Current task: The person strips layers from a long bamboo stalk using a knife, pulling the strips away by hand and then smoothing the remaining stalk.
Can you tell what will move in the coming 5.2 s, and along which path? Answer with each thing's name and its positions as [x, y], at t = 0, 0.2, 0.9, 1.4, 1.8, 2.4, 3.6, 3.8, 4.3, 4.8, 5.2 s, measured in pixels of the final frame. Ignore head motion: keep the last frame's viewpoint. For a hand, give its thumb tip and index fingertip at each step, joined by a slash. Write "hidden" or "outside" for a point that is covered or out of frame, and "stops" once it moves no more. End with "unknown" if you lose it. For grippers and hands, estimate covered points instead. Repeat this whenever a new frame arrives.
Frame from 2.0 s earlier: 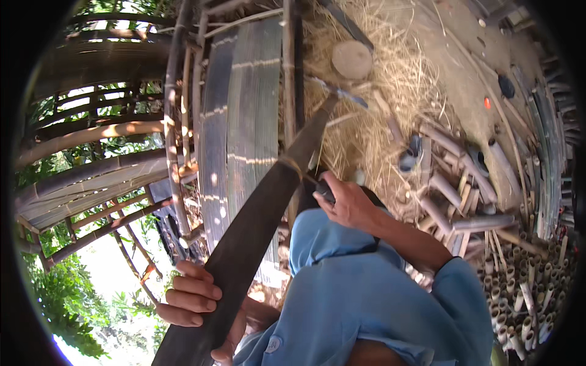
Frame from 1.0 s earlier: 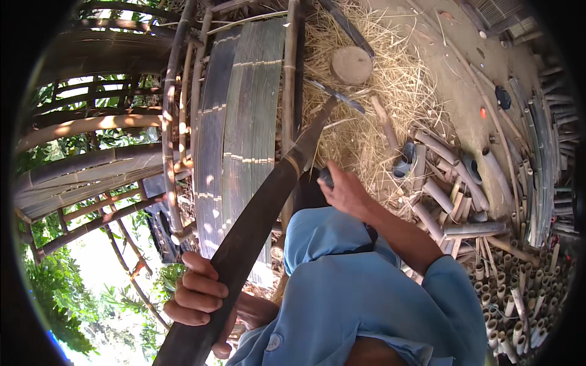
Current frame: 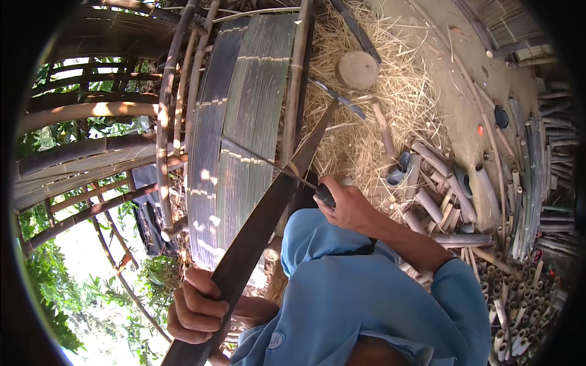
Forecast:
long dark split bamboo stalk: [273, 203] [261, 189] [277, 127] [269, 147] [264, 146] [264, 144] hidden hidden hidden hidden [268, 159]
long knife with black handle: [279, 169] [271, 164] [359, 156] [318, 135] [311, 139] [304, 137] [313, 134] [326, 137] [318, 131] [316, 128] [301, 133]
left hand: [230, 361]/[206, 334] [201, 350]/[180, 321] [61, 189]/[75, 154] [106, 135]/[94, 139] [110, 132]/[98, 136] [114, 134]/[103, 136] unknown
right hand: [320, 198]/[326, 184] [316, 194]/[322, 180] [355, 158]/[364, 155] [324, 155]/[330, 144] [320, 159]/[324, 151] [321, 161]/[326, 152] [321, 155]/[326, 145] [325, 154]/[331, 145] [324, 156]/[330, 148] [323, 156]/[328, 142] [323, 156]/[327, 148]

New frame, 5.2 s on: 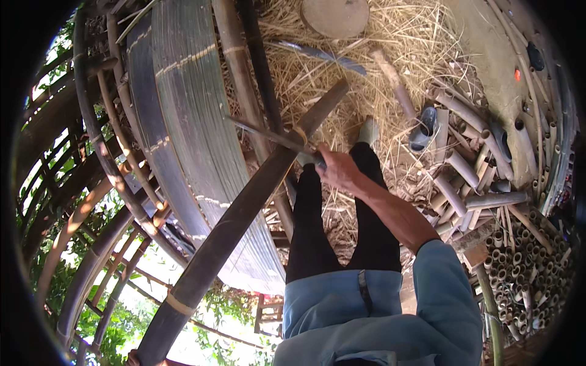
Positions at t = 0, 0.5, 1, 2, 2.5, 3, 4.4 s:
long dark split bamboo stalk: [247, 203] [251, 202] [253, 204] [136, 299] hidden outside outside
long knife with black handle: [279, 140] [284, 141] [288, 137] [418, 160] [407, 190] [279, 364] outside
left hand: [124, 363]/[112, 335] outside/[114, 339] outside/[122, 346] unknown
right hand: [320, 164]/[323, 150] [321, 164]/[325, 150] [326, 160]/[328, 144] [406, 213]/[416, 209] [393, 238]/[405, 229] [331, 360]/[343, 347] outside

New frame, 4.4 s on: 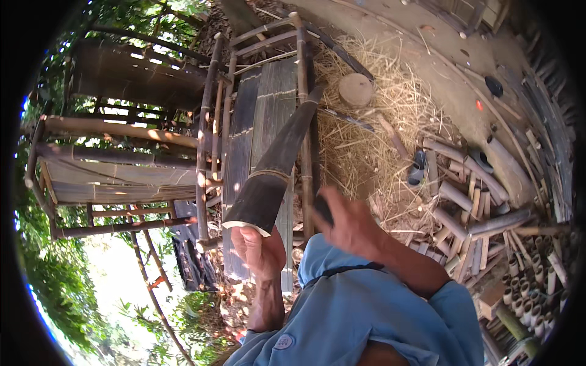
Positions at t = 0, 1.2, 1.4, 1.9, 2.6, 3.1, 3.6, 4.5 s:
long dark split bamboo stalk: [288, 139] [286, 146] [286, 147] [273, 146] [270, 147] [254, 133] [225, 111] [223, 167]
long knife with black handle: [316, 201] [291, 167] [254, 206] [238, 215] [263, 169] [276, 151] [326, 120] [195, 163]
left hand: [236, 236]/[245, 193] [284, 252]/[258, 201] [287, 255]/[265, 201] [278, 253]/[266, 209] [278, 252]/[268, 216] [225, 228]/[206, 202] [142, 177]/[144, 160] [213, 204]/[218, 174]
right hand: [318, 210]/[325, 189] [322, 209]/[327, 188] [317, 217]/[319, 196] [306, 225]/[304, 204] [313, 198]/[313, 180] [319, 183]/[325, 166] [350, 164]/[361, 151] [264, 207]/[259, 174]

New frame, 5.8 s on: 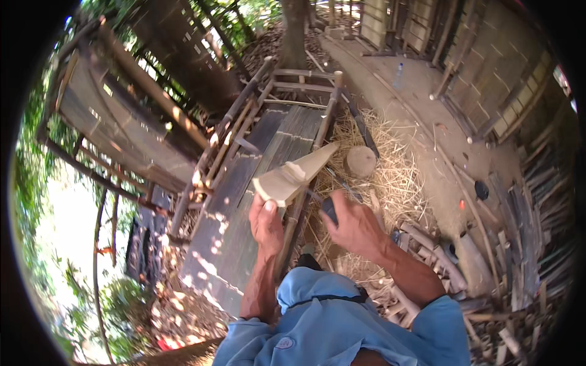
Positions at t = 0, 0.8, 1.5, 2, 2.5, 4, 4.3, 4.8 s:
long dark split bamboo stalk: [309, 165] [294, 114] [311, 76] [331, 82] [351, 88] hidden [347, 41] [352, 64]
long knife with black handle: [307, 190] [286, 147] [364, 171] [379, 177] [373, 172] [388, 265] [389, 258] [382, 234]
left hand: [266, 201]/[273, 179] [194, 142]/[199, 117] [239, 47]/[246, 46] unknown
right hand: [326, 213]/[335, 198] [309, 171]/[316, 164] [365, 191]/[373, 190] [381, 199]/[388, 198] [370, 181]/[377, 180] [373, 278]/[373, 282] [374, 273]/[375, 278] [370, 253]/[375, 259]

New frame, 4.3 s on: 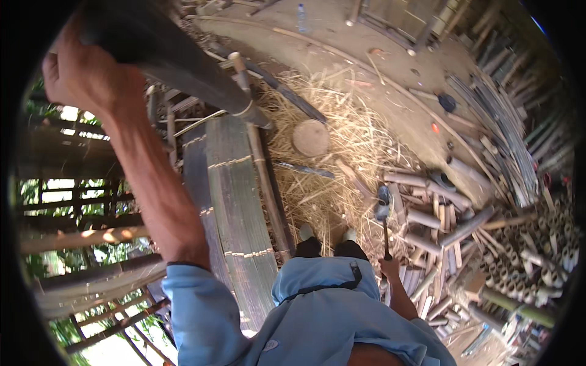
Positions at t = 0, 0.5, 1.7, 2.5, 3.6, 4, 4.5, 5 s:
long dark split bamboo stalk: [206, 81] [238, 102] [413, 303] [415, 321] [423, 313] [444, 325] [369, 246] [423, 247]
long knife with black handle: [385, 238] [368, 226] [375, 237] [477, 278] [459, 331] [477, 304] [393, 240] [373, 142]
right hand: [379, 260]/[383, 264] [368, 252]/[374, 251] [381, 266]/[383, 261] [445, 320]/[458, 291] [434, 340]/[456, 320] [446, 320]/[468, 302] [400, 265]/[410, 241] [376, 188]/[378, 171]

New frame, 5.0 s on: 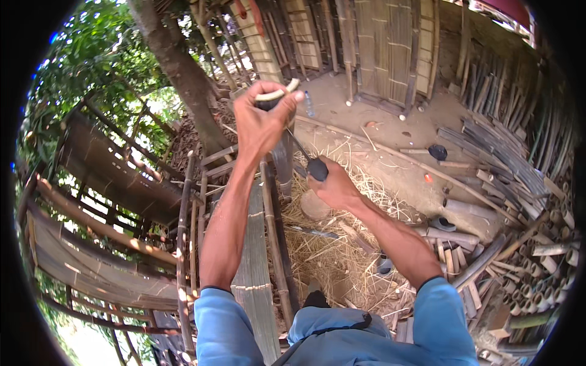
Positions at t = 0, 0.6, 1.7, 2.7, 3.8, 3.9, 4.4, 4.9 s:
long dark split bamboo stalk: [281, 156] [261, 125] [246, 130] [197, 199] [207, 203] [210, 202] [231, 189] [216, 183]
long knife with black handle: [300, 148] [291, 156] [290, 161] [222, 156] [180, 186] [182, 185] [219, 161] [233, 172]
left hand: [303, 96]/[292, 96] [281, 63]/[271, 71] [269, 65]/[242, 60] [183, 179]/[166, 174] [192, 190]/[176, 183] [195, 188]/[177, 180] [115, 82]/[119, 93] [196, 153]/[184, 140]
right hand: [309, 177]/[311, 168] [303, 171]/[301, 162] [297, 176]/[302, 171] [272, 217]/[269, 185] [236, 231]/[222, 197] [238, 227]/[227, 193] [276, 198]/[273, 176] [251, 203]/[255, 185]

